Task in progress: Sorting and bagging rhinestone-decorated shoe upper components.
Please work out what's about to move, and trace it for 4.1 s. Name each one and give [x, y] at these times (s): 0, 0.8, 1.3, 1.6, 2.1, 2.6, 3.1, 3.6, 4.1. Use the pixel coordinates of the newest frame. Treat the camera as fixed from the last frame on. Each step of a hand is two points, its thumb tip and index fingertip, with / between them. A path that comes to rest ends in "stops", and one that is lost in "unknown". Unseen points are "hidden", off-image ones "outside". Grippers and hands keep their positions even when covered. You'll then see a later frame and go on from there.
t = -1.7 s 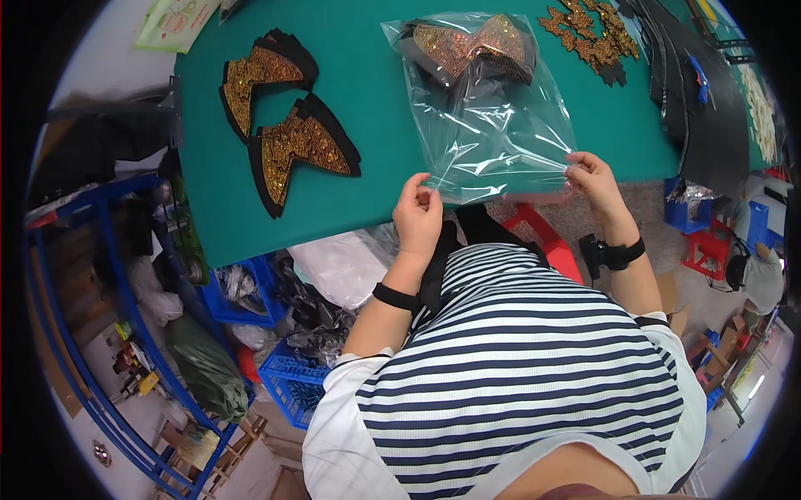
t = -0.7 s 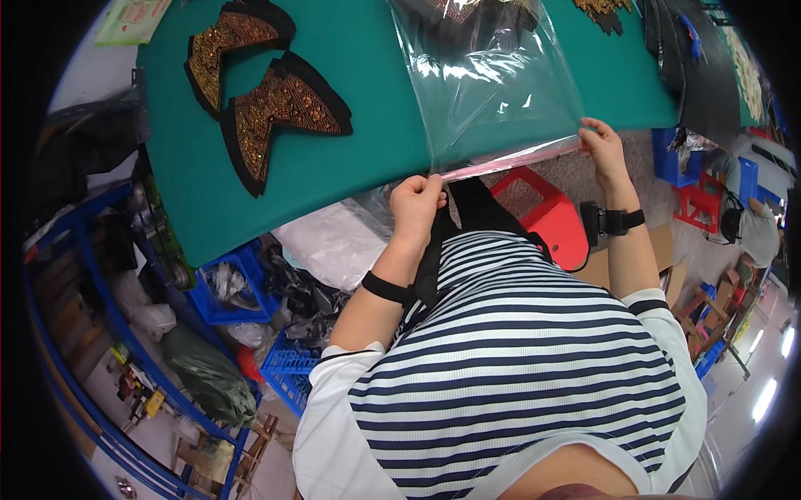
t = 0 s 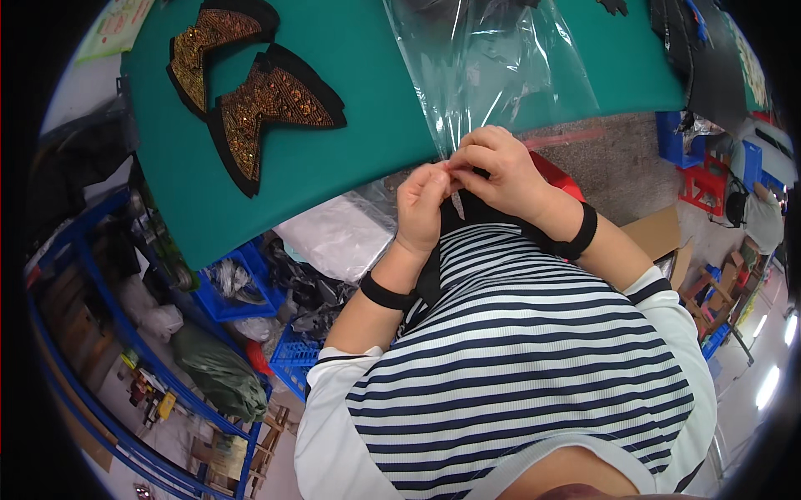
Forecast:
clear plastic bag of rhinestone shoe uppers: [491, 60] [495, 69] [496, 73] [493, 71] [492, 70] [493, 70] [493, 73] [495, 79] [493, 82]
left hand: [443, 173]/[456, 178] [448, 151]/[451, 156] [456, 147]/[457, 154] [449, 150]/[450, 155] [452, 150]/[453, 155] [456, 150]/[455, 155] [460, 153]/[455, 156] [459, 150]/[455, 154] [456, 146]/[451, 151]
right hand: [461, 172]/[455, 159] [465, 173]/[469, 159] [472, 174]/[476, 163] [485, 188]/[490, 176] [475, 182]/[478, 172] [475, 180]/[476, 167] [477, 175]/[480, 164] [489, 190]/[495, 179] [483, 186]/[486, 177]

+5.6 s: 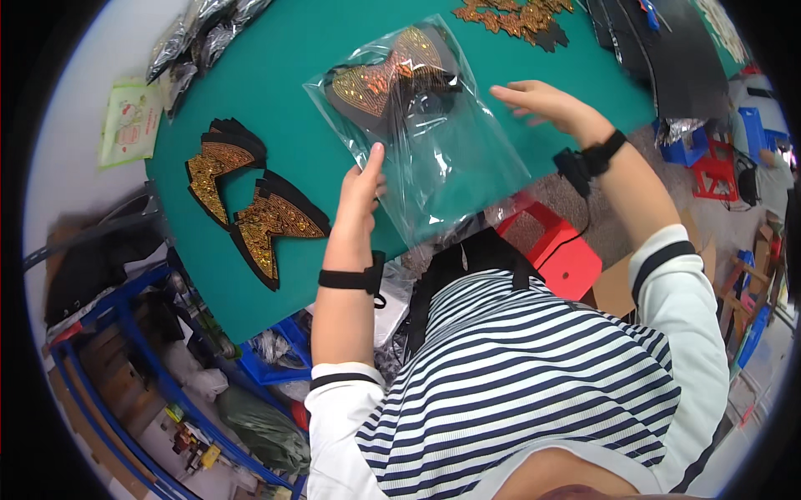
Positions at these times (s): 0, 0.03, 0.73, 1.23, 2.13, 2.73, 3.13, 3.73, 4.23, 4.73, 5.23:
clear plastic bag of rhinestone shoe uppers: [417, 127] [417, 127] [420, 121] [418, 122] [413, 105] [400, 93] [403, 92] [408, 95] [398, 91] [411, 104] [401, 87]
left hand: [369, 151]/[366, 168] [373, 148]/[371, 166] [365, 178]/[349, 161] [372, 197]/[381, 181] [362, 172]/[363, 169] [347, 143]/[353, 148] [330, 113]/[334, 121] [323, 115]/[329, 117] [306, 111]/[310, 109] [332, 128]/[337, 133] [313, 108]/[307, 103]
right hand: [497, 92]/[512, 91] [486, 87]/[502, 90] [493, 96]/[482, 88] [514, 106]/[487, 98] [490, 73]/[486, 74] [468, 58]/[475, 70] [452, 35]/[453, 46] [468, 38]/[465, 47] [464, 29]/[460, 34] [462, 47]/[465, 55] [443, 31]/[441, 18]

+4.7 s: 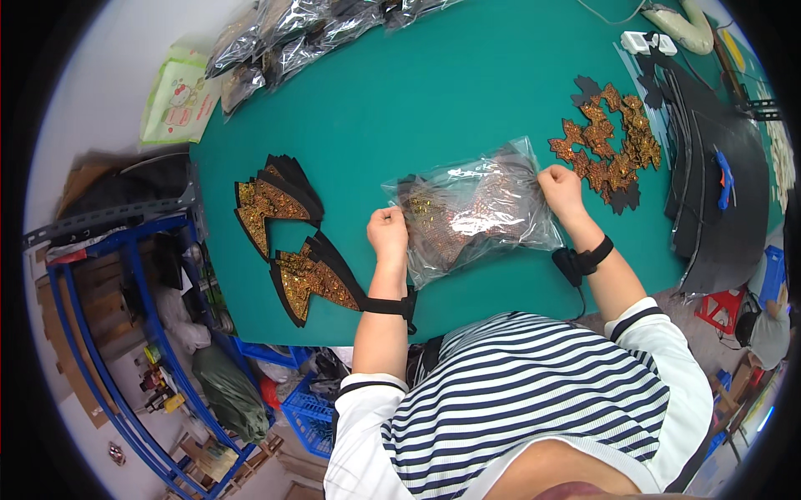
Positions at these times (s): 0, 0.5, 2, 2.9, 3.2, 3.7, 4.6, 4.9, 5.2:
clear plastic bag of rhinestone shoe uppers: [473, 211] [471, 211] [480, 206] [358, 98] [498, 61] outside outside stops
left hand: [392, 206]/[395, 211] [382, 198]/[377, 187] [447, 195]/[460, 194] [322, 138]/[343, 119] [460, 73]/[477, 68] outside [511, 84]/[513, 86] [459, 238]/[458, 227] [398, 306]/[395, 298]
right hand: [541, 173]/[540, 181] [531, 168]/[535, 147] [531, 220]/[515, 217] [503, 239]/[513, 214] [507, 240]/[515, 213] [499, 254]/[507, 231] [511, 237]/[519, 212] [512, 222]/[519, 198] [515, 210]/[523, 187]

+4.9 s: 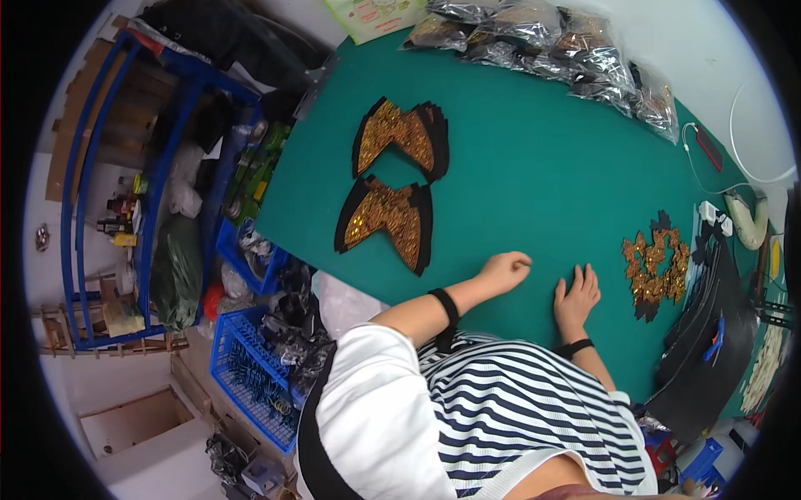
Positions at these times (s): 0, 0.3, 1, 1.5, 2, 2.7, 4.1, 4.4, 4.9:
left hand: [526, 268]/[527, 260] [437, 292]/[436, 284] [371, 301]/[375, 298] [386, 241]/[396, 238] [395, 224]/[403, 221] [373, 293]/[356, 289] [376, 287]/[369, 287] [368, 285]/[364, 286] [363, 288]/[362, 286]
right hand: [563, 282]/[578, 268] [569, 276]/[584, 262] [543, 274]/[554, 256] [402, 226]/[408, 195] [404, 197]/[420, 182] [386, 293]/[369, 290] [393, 292]/[381, 288] unknown

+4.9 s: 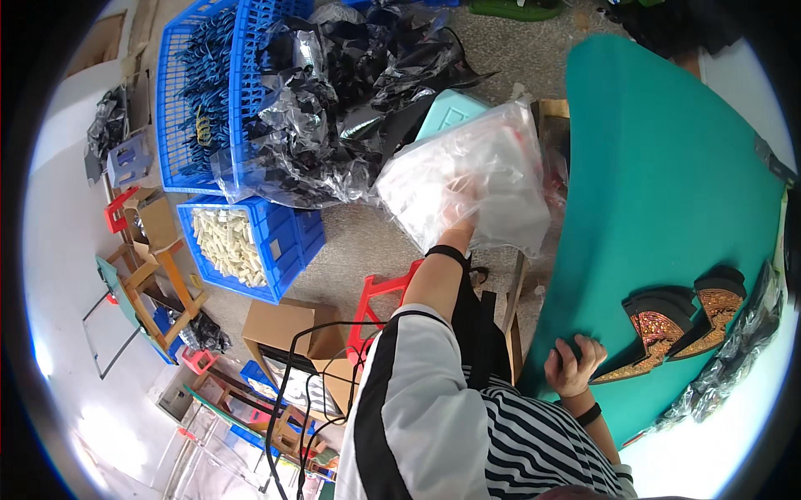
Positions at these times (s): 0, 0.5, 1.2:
left hand: [481, 189]/[480, 180] [477, 205]/[473, 188] [476, 166]/[476, 165]

